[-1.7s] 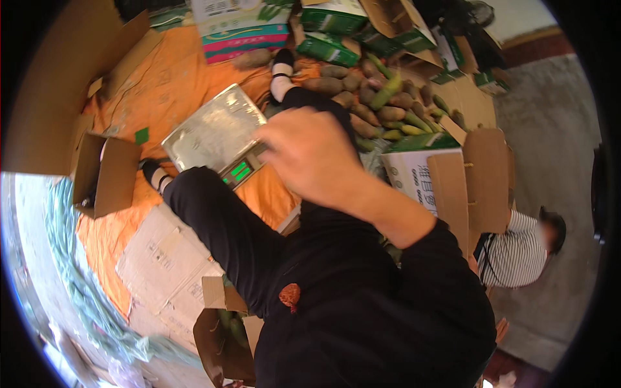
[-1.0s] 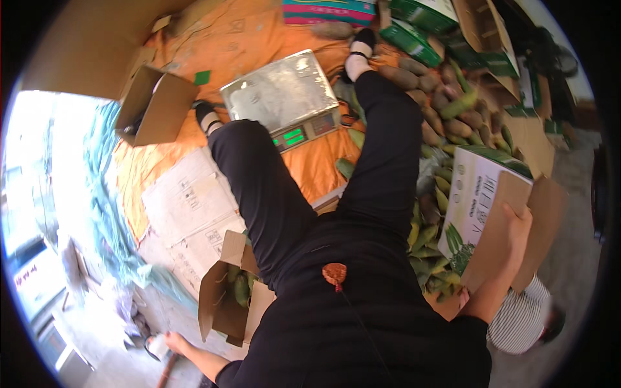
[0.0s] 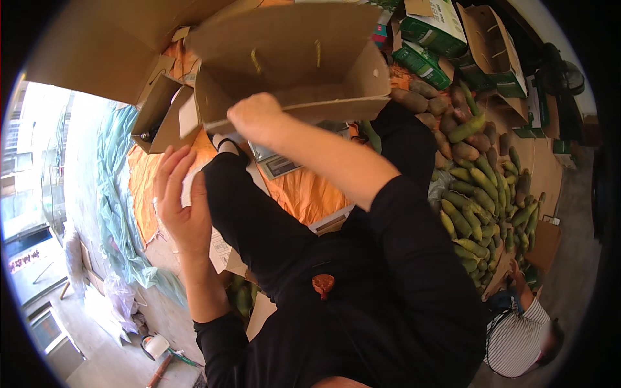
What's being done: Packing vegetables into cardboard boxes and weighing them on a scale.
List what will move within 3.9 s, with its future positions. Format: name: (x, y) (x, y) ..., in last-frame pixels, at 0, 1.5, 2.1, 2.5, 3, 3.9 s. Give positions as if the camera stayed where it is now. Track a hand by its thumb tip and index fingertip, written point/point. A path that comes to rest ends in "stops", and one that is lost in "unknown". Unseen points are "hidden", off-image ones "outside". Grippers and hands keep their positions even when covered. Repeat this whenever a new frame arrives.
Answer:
white and green cardboard gift box: (291, 73) (278, 100) (273, 98) stops
green radish with long root: hidden (414, 182) (414, 182) (414, 182) (418, 186) (267, 94)
left hand: (198, 175)/(194, 155) (266, 141)/(260, 133) (262, 144)/(257, 136) (263, 143)/(258, 135) (257, 143)/(253, 136) (271, 146)/(266, 138)
right hand: (241, 122)/(243, 122) (398, 219)/(402, 214) (379, 208)/(385, 195) (378, 209)/(385, 197) (394, 208)/(400, 201) (282, 100)/(274, 90)

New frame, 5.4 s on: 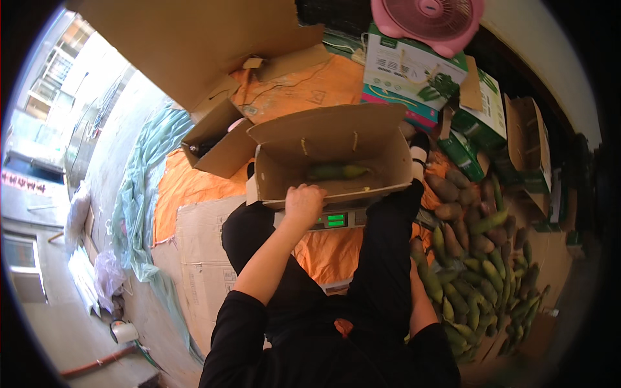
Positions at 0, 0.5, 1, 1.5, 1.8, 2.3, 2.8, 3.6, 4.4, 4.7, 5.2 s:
white and green cardboard gift box: hidden (497, 231) (497, 231) (497, 231) (499, 232) (502, 229) (504, 224) (545, 174) (491, 137) stops
left hand: (324, 205)/(322, 199) (310, 199)/(308, 190) (313, 198)/(312, 191) (313, 197)/(308, 191) (313, 196)/(309, 190) (309, 198)/(307, 192) (310, 201)/(307, 196) (311, 202)/(307, 195) (315, 199)/(311, 191) (314, 197)/(309, 189) (309, 194)/(304, 187)
right hand: (394, 239)/(390, 236) (388, 259)/(387, 255) (398, 268)/(399, 264) (470, 266)/(468, 277) (475, 264)/(471, 272) (476, 260)/(476, 277) (481, 260)/(483, 276) (529, 228)/(526, 212) (422, 268)/(424, 265) (419, 260)/(419, 257) (425, 254)/(426, 249)

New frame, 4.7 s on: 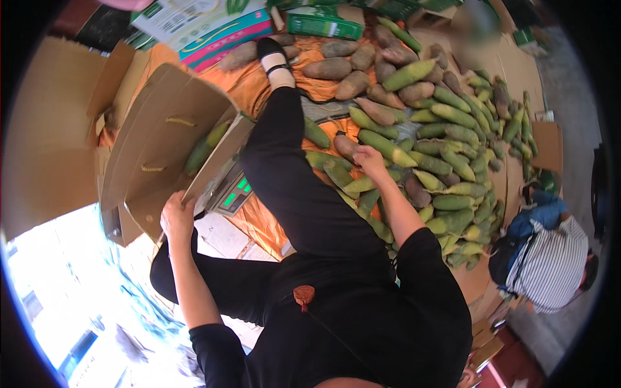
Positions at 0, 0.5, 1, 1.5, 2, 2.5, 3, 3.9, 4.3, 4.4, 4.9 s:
white and green cardboard gift box: (175, 150) (172, 156) (168, 156) (167, 170) (163, 176) (163, 176) (163, 176) (169, 159) (170, 160) (167, 167) (172, 160)
light green radish: hidden hidden hidden hidden hidden hidden hidden (161, 165) (201, 184) stops
left hand: (191, 200)/(184, 196) (186, 201)/(181, 198) (187, 204)/(181, 198) (177, 211)/(172, 196) (213, 237)/(202, 225) (174, 291)/(158, 281) (181, 252)/(168, 236) (186, 219)/(187, 211) (185, 217)/(186, 210) (184, 219)/(185, 211) (178, 222)/(179, 212)
right hand: (352, 155)/(353, 151) (353, 146)/(352, 140) (340, 146)/(340, 142) unknown

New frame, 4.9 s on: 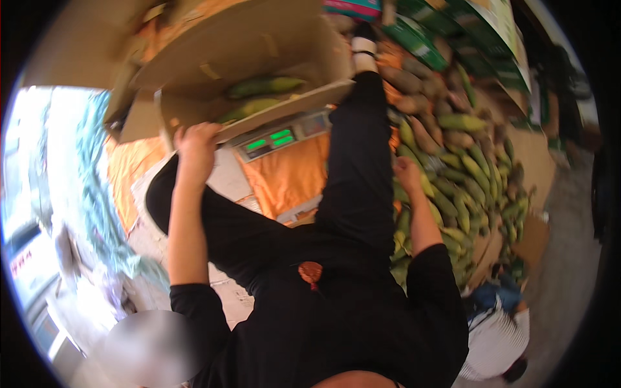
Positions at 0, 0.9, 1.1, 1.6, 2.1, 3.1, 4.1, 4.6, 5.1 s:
tapered green radish: hidden hidden (410, 174) (450, 72) (280, 67) (275, 92) stops
long green radish: (415, 171) (415, 171) (415, 171) (415, 171) (415, 171) (415, 171) (429, 117) (261, 70) (250, 82)
left hand: (211, 138)/(219, 129) (217, 138)/(223, 130) (218, 139)/(224, 132) (220, 138)/(227, 131) (221, 138)/(229, 130) (228, 137)/(219, 129) (237, 136)/(226, 130) (234, 137)/(225, 130) (228, 141)/(219, 132)
right hand: (395, 166)/(398, 158) (390, 193)/(390, 181) (406, 184)/(417, 169) (447, 84)/(473, 55) (286, 78)/(277, 53) (412, 188)/(427, 176) (432, 147)/(445, 132) (300, 82)/(296, 46) (414, 133)/(421, 122)

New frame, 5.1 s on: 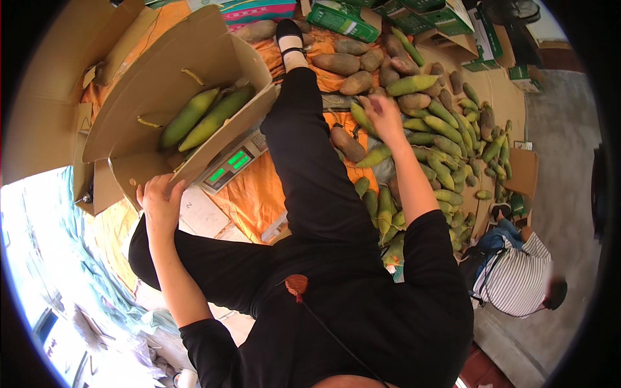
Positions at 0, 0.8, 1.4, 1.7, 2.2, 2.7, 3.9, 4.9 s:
reddish-brown radish: (347, 144) (346, 142) (355, 144) (368, 128) (259, 52) (240, 110) stops
green radish: (375, 156) (375, 156) (375, 156) (375, 156) (375, 156) (375, 156) (388, 152) (403, 117)
left hand: (183, 183)/(173, 177) (174, 178)/(169, 178) (179, 177)/(173, 176) (178, 176)/(172, 174) (174, 177)/(170, 175) (168, 177)/(167, 173) (164, 174)/(162, 171) (157, 174)/(154, 171)
right hand: (363, 111)/(367, 98) (357, 160)/(360, 139) (351, 160)/(364, 146) (363, 143)/(374, 128) (274, 83)/(268, 32) (316, 75)/(320, 57) (358, 169)/(358, 167) (434, 110)/(429, 107)

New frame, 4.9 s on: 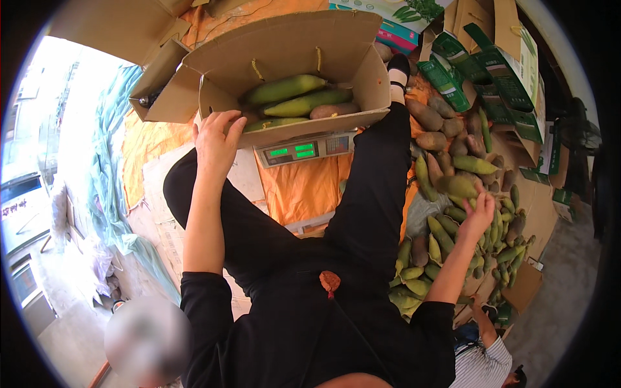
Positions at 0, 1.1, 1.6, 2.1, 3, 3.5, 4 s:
white and green cardboard gift box: (289, 82) (287, 101) (287, 101) (287, 101) (287, 101) (288, 85) (289, 81)
green radish: (458, 187) hidden hidden hidden (291, 115) stops
thick green radish: hidden hidden hidden (401, 260) (402, 253) (423, 227) (448, 97)
left hand: (242, 120)/(237, 116) (250, 124)/(247, 112) (342, 363)/(352, 365) (336, 351)/(356, 345) (220, 129)/(218, 110) (216, 131)/(204, 100) (220, 128)/(208, 98)
right hand: (484, 194)/(481, 190) (453, 132)/(453, 124) (437, 188)/(439, 183) (420, 233)/(422, 230) (389, 280)/(387, 274) (440, 222)/(434, 222) (507, 93)/(491, 83)

